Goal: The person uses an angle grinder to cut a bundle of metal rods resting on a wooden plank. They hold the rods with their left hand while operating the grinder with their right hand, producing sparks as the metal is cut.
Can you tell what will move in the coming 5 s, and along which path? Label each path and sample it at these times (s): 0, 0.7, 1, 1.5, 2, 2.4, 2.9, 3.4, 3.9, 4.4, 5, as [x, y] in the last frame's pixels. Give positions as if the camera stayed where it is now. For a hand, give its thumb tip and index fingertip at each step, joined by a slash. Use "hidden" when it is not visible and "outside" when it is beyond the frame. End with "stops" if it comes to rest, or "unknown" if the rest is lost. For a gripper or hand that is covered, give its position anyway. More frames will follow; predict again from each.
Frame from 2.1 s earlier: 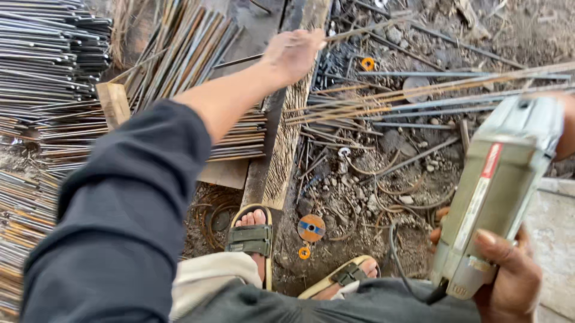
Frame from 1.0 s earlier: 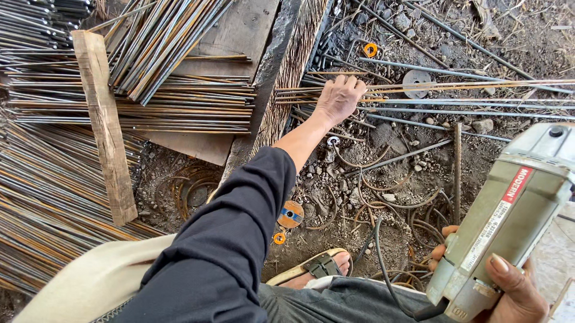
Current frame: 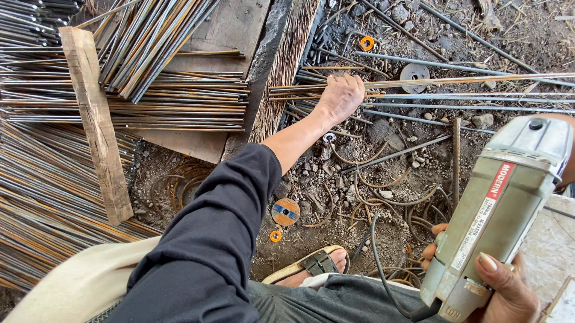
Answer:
green angle grinder: [494, 214] [499, 214] [502, 217] [505, 221] [526, 231] [523, 229] [517, 236] [394, 186] [260, 133] [256, 138] [253, 136]
bundle of long thin metal rods: [411, 88] [412, 87] [415, 88] [418, 85] [466, 85] [477, 91] [360, 109] [321, 112] [316, 111] [324, 116] [326, 117]
left hand: [345, 89]/[355, 77] [343, 89]/[356, 77] [344, 93]/[356, 78] [360, 92]/[350, 86] [354, 88]/[344, 92] [372, 86]/[354, 91] [222, 102]/[203, 106] [204, 120]/[189, 119] [209, 119]/[190, 120] stops
right hand: [484, 264]/[445, 225] [487, 266]/[447, 228] [491, 268]/[453, 228] [492, 274]/[450, 232] [499, 278]/[482, 232] [494, 266]/[477, 227] [485, 299]/[489, 230] [373, 247]/[372, 199] [238, 169]/[271, 139] [234, 169]/[271, 138] [232, 166]/[267, 136]

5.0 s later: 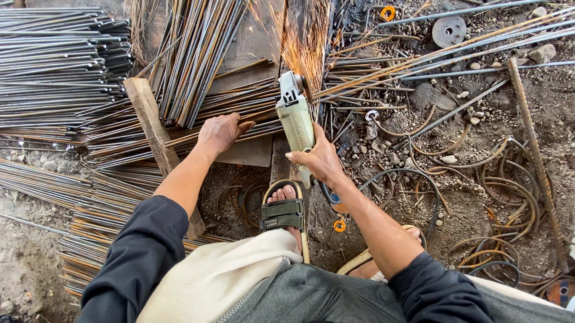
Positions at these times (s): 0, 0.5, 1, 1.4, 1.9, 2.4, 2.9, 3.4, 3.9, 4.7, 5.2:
green angle grinder: [296, 124] [298, 133] [297, 127] [300, 136] [298, 126] [300, 132] [300, 132] [299, 127] [299, 135] stops
right hand: [283, 155]/[308, 123] [287, 164]/[312, 130] [284, 158]/[310, 125] [291, 168]/[314, 134] [286, 158]/[311, 126] [291, 164]/[313, 132] [287, 163]/[312, 130] [286, 158]/[311, 126] [290, 166]/[314, 133] stops

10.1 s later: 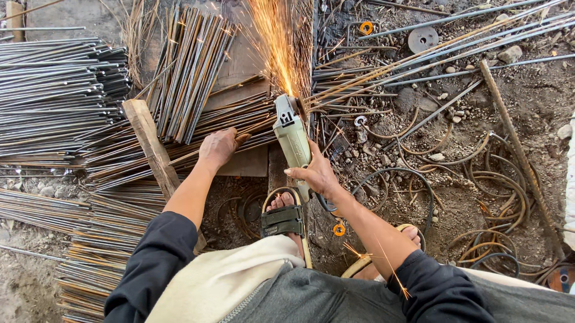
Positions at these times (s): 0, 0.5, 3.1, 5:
green angle grinder: [292, 142] [290, 140] [545, 91] outside
bundle of long thin metal rods: [358, 84] [359, 84] [400, 46] [452, 36]
left hand: [248, 135]/[234, 141] [247, 136]/[235, 142] outside [358, 78]/[358, 87]
right hand: [280, 170]/[304, 138] [279, 168]/[303, 137] outside/[503, 108] outside/[565, 131]

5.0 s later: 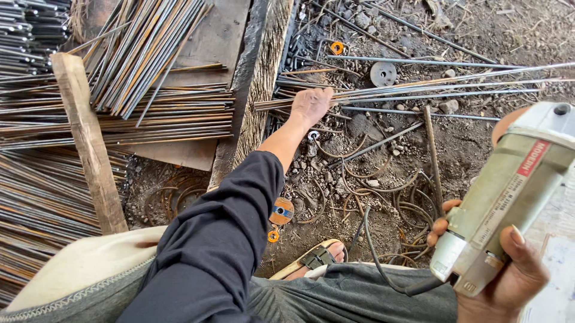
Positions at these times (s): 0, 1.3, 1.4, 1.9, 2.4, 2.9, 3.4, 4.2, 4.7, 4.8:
green angle grinder: [503, 197] [429, 177] [415, 172] [284, 121] [250, 133] [251, 134] [252, 135] [253, 133] [256, 146] [256, 149]
bundle of long thin metal rods: [404, 89] [286, 95] [280, 99] [303, 103] [315, 106] [319, 107] [319, 110] stops
left hand: [323, 98]/[322, 107] [196, 106]/[174, 115] [195, 111]/[175, 117] [205, 123]/[185, 128] stops
right hand: [508, 238]/[465, 200] [423, 224]/[408, 179] [403, 219]/[398, 172] [268, 156]/[294, 124] [235, 168]/[266, 137] [238, 164]/[267, 137] [235, 166]/[266, 136] [236, 164]/[267, 135] [238, 176]/[269, 146] [239, 178]/[270, 149]

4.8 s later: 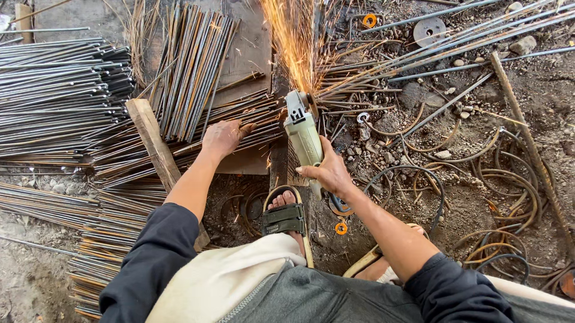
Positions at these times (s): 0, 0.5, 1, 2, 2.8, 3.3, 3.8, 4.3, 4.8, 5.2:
green angle grinder: [304, 138] [297, 123] [302, 134] [298, 125] [300, 129] [301, 129] [302, 132] [300, 124] [306, 137] [301, 130]
right hand: [294, 169]/[318, 136] [287, 154]/[311, 122] [291, 166]/[315, 134] [285, 155]/[309, 123] [288, 158]/[312, 127] [289, 158]/[310, 126] [289, 163]/[313, 130] [288, 153]/[309, 121] [295, 167]/[316, 134] [291, 160]/[314, 128]

